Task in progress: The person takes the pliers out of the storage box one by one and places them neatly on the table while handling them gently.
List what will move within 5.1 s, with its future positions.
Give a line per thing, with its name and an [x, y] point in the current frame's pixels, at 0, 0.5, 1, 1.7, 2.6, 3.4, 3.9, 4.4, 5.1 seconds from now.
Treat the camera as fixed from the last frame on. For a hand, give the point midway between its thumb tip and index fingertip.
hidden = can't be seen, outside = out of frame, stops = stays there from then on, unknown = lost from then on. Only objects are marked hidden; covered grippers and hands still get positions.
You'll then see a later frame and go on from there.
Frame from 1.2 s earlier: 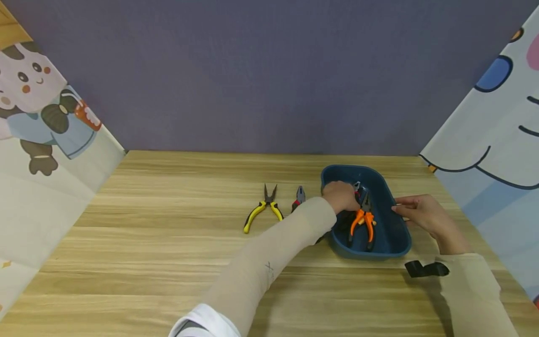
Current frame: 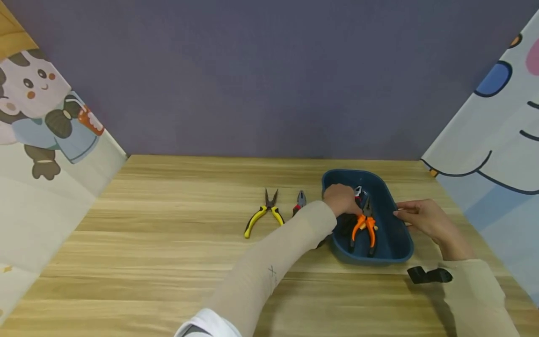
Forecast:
red and black pliers with shiny silver jaws: [355, 198] [355, 197] [356, 196] [361, 196] [353, 194] [317, 195] [294, 200] [274, 207] [249, 206]
left hand: [358, 215] [359, 213] [360, 212] [365, 212] [354, 211] [316, 216] [291, 217] [271, 224] [248, 223]

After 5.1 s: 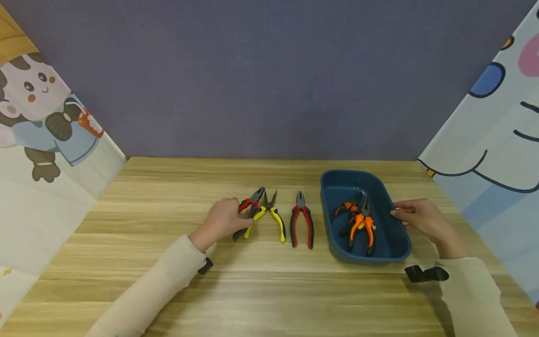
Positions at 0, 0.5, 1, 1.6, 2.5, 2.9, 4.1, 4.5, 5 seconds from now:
red and black pliers with shiny silver jaws: [248, 207] [240, 207] stops
left hand: [247, 223] [240, 222] [234, 221] [234, 222] [239, 220] [239, 221] [259, 203] [280, 199] [314, 204]

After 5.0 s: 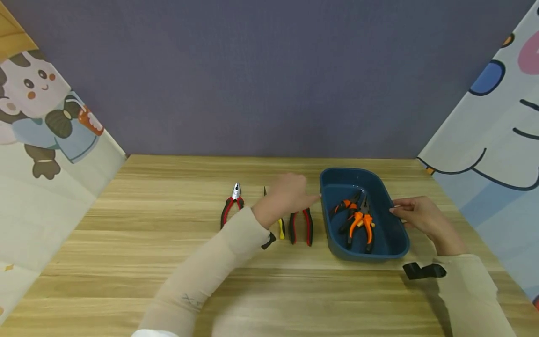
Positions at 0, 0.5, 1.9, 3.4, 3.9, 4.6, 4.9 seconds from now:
left hand: [313, 202] [341, 209] [370, 230] [376, 234] [375, 234] [374, 242] [372, 242]

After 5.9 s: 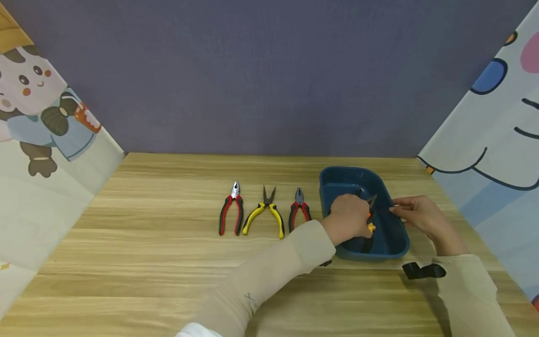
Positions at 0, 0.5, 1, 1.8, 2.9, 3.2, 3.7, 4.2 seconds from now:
orange-handled long-nose pliers: [365, 213] [364, 211] [348, 207] [310, 205] [264, 211] [254, 210] [240, 209] [223, 205]
left hand: [369, 233] [368, 233] [351, 229] [311, 225] [262, 227] [252, 227] [238, 226] [221, 222]

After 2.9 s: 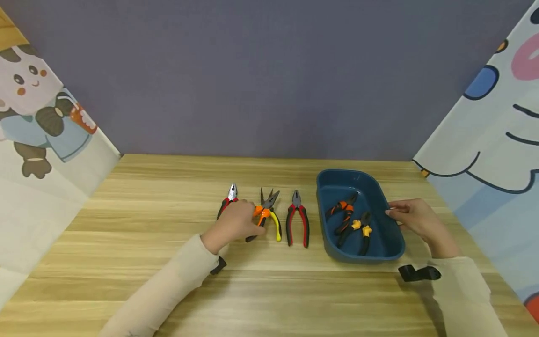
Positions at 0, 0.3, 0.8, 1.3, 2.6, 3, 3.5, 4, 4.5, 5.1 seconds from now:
orange-handled long-nose pliers: [261, 213] [251, 212] [237, 211] [220, 207] [205, 206] stops
left hand: [259, 229] [249, 229] [235, 228] [218, 224] [206, 222] [206, 223] [208, 223] [207, 224] [205, 222] [203, 217]

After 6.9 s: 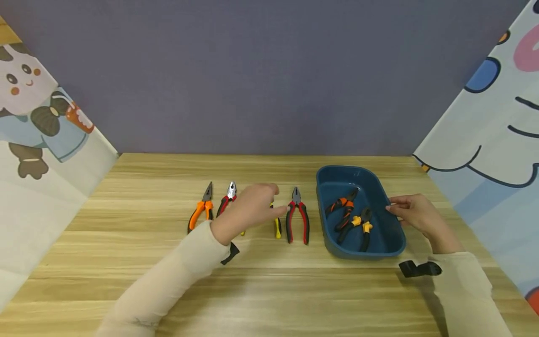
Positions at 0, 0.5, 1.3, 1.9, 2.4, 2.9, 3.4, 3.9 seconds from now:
left hand: [286, 203] [312, 203] [349, 211] [355, 218] stops

